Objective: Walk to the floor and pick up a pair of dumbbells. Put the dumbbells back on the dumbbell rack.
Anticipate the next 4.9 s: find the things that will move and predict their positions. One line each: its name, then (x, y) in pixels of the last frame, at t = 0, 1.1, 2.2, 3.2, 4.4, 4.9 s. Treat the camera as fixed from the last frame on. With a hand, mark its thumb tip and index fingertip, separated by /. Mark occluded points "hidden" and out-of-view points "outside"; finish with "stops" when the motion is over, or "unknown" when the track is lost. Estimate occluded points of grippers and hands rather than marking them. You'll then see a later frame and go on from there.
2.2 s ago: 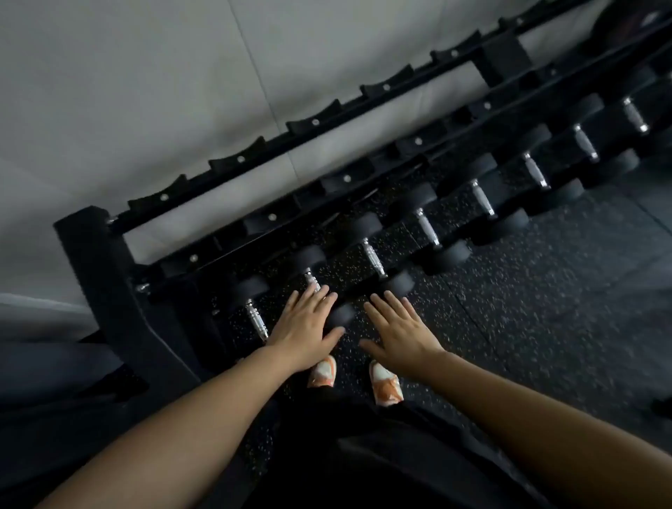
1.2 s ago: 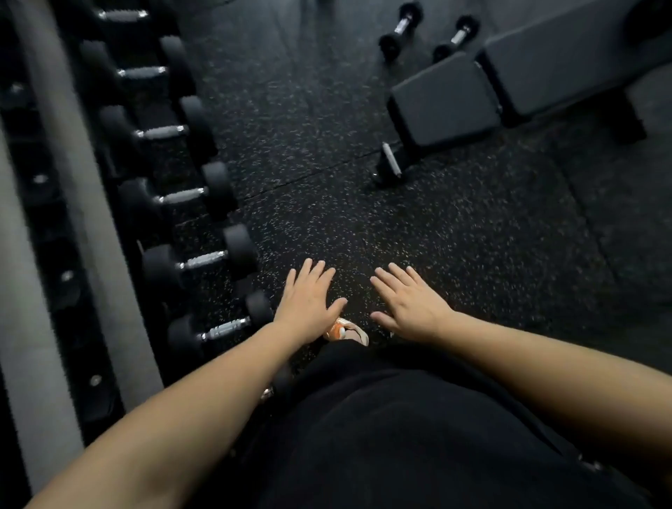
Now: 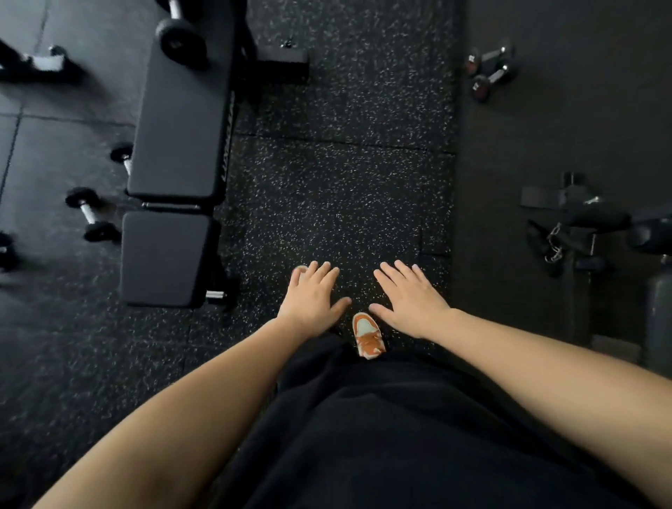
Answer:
small thin-plate black dumbbell: (488, 58) (488, 58) (488, 58) (488, 58) (489, 60) (494, 44)
left hand: (348, 295)/(334, 264) (377, 102)/(378, 84) outside outside (493, 61)/(494, 56) (497, 42)/(498, 41)
right hand: (371, 302)/(377, 265) (402, 115)/(420, 101) outside outside (492, 75)/(500, 82) (504, 62)/(509, 71)

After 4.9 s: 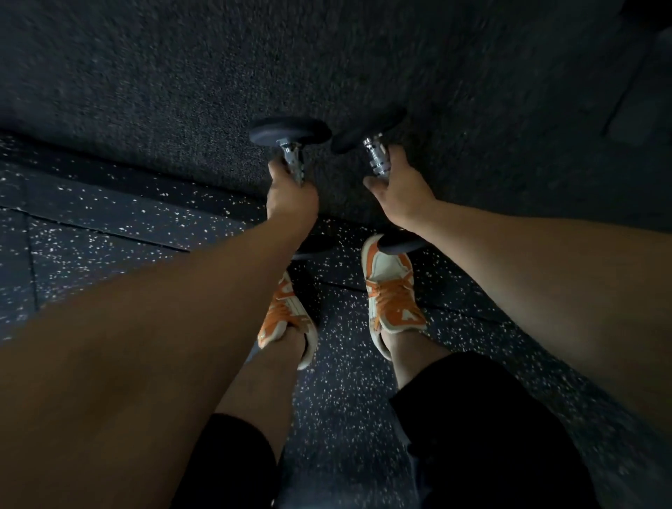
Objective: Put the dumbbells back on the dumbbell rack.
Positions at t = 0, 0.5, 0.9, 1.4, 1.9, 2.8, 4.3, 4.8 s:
small thin-plate black dumbbell: (298, 185) (351, 331) hidden hidden hidden outside outside outside
small thin-plate black dumbbell: (384, 180) (558, 333) outside hidden outside outside outside outside
left hand: (302, 184)/(286, 163) (378, 302)/(326, 244) unknown
right hand: (367, 177)/(381, 155) (537, 310)/(559, 264) outside unknown

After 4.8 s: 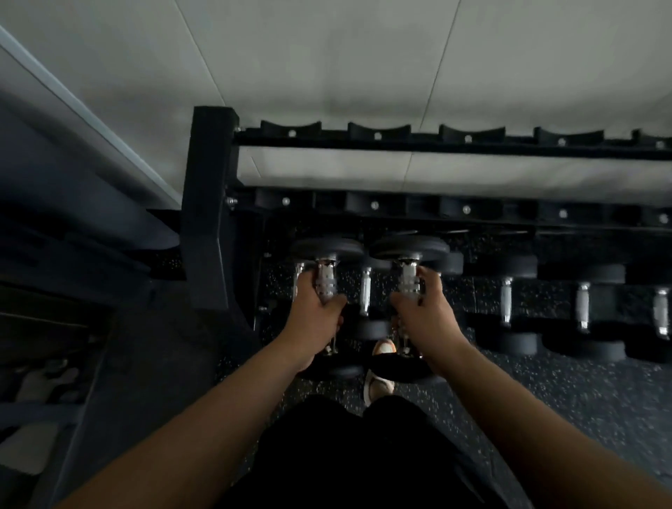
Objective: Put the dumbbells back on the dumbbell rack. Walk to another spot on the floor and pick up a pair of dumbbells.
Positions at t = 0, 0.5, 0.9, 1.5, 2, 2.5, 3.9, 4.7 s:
small thin-plate black dumbbell: (328, 304) (330, 174) (306, 123) (290, 131) (288, 135) (289, 126) (304, 159) hidden
small thin-plate black dumbbell: (408, 304) (408, 187) (386, 151) (382, 143) (381, 151) (378, 144) (389, 157) hidden
left hand: (342, 293)/(329, 272) (338, 188)/(320, 171) (317, 148)/(305, 134) (300, 151)/(290, 141) (297, 151)/(281, 140) (316, 157)/(287, 136) (463, 356)/(475, 339) outside
right hand: (397, 294)/(417, 264) (396, 180)/(413, 162) (377, 149)/(391, 137) (375, 141)/(392, 129) (373, 150)/(389, 139) (361, 138)/(385, 139) (472, 400)/(500, 420) outside

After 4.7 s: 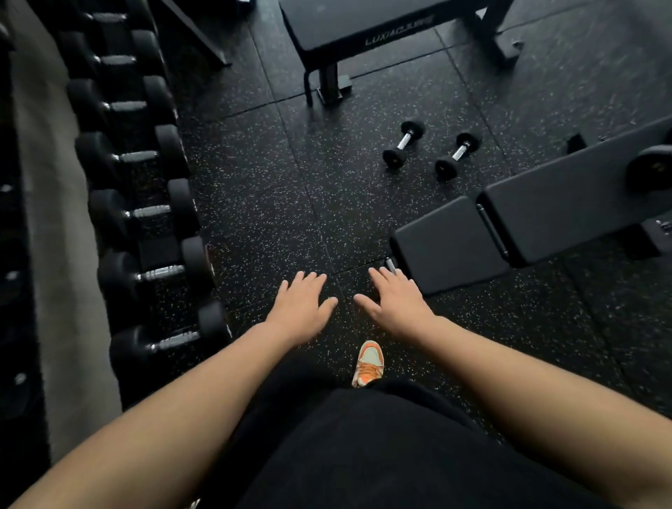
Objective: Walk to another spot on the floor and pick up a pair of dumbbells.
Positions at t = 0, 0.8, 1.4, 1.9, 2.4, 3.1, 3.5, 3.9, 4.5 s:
left hand: (333, 296)/(321, 270) (340, 133)/(341, 124) (395, 84)/(391, 80) (411, 87)/(408, 87) (425, 118)/(422, 111) (419, 147)/(411, 132) (415, 144)/(403, 133) (408, 144)/(403, 138) (408, 145)/(402, 138)
right hand: (356, 293)/(372, 266) (357, 149)/(378, 149) (413, 100)/(428, 106) (430, 102)/(442, 110) (436, 128)/(448, 134) (446, 149)/(467, 150) (451, 148)/(469, 150) (451, 151)/(464, 150) (450, 152)/(462, 151)

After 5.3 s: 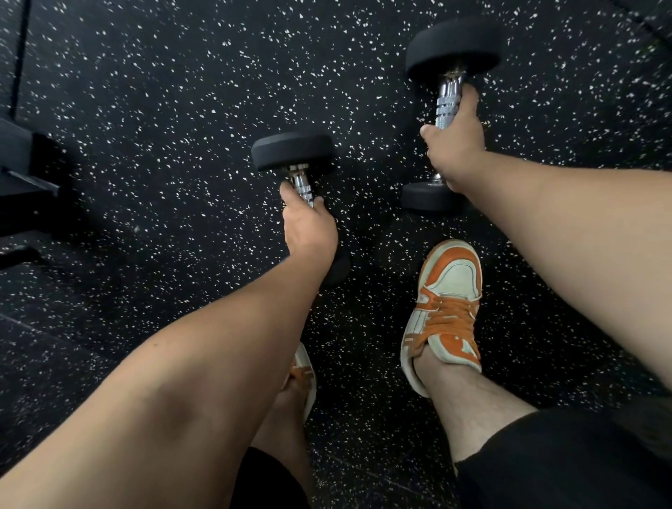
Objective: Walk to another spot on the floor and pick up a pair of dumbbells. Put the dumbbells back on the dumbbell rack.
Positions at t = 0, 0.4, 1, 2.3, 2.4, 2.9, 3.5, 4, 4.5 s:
thick round-head black dumbbell: (308, 208) (319, 229) outside hidden hidden hidden hidden hidden outside
thick round-head black dumbbell: (446, 121) (446, 189) outside hidden hidden hidden hidden hidden hidden
left hand: (314, 199)/(286, 185) (330, 221)/(301, 207) outside/(474, 365) unknown
right hand: (428, 131)/(456, 87) (424, 198)/(452, 157) outside unknown

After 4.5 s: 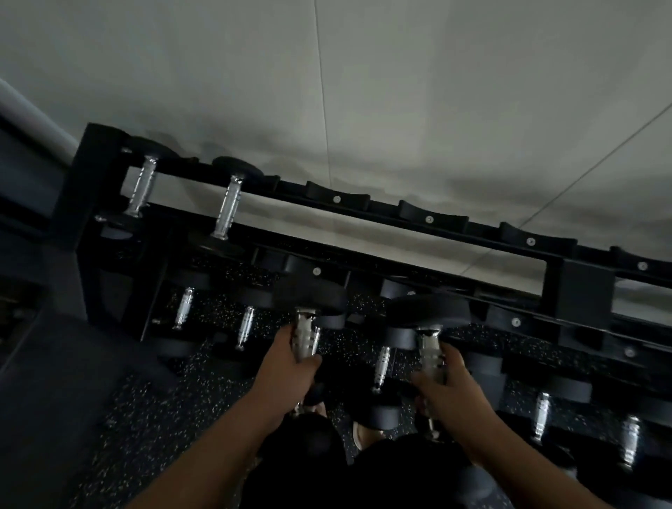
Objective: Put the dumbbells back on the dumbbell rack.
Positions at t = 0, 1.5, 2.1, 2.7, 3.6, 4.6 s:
thick round-head black dumbbell: (301, 359) (328, 240) (322, 242) (323, 242) (326, 237) (326, 237)
thick round-head black dumbbell: (432, 380) (428, 271) (432, 246) (426, 253) (431, 248) hidden
left hand: (319, 356)/(308, 326) (338, 228)/(327, 209) (330, 232)/(327, 213) (328, 238)/(318, 214) (359, 269)/(344, 249) outside
right hand: (412, 375)/(424, 344) (413, 267)/(429, 253) (419, 243)/(437, 229) (414, 246)/(435, 232) (373, 267)/(393, 248) outside

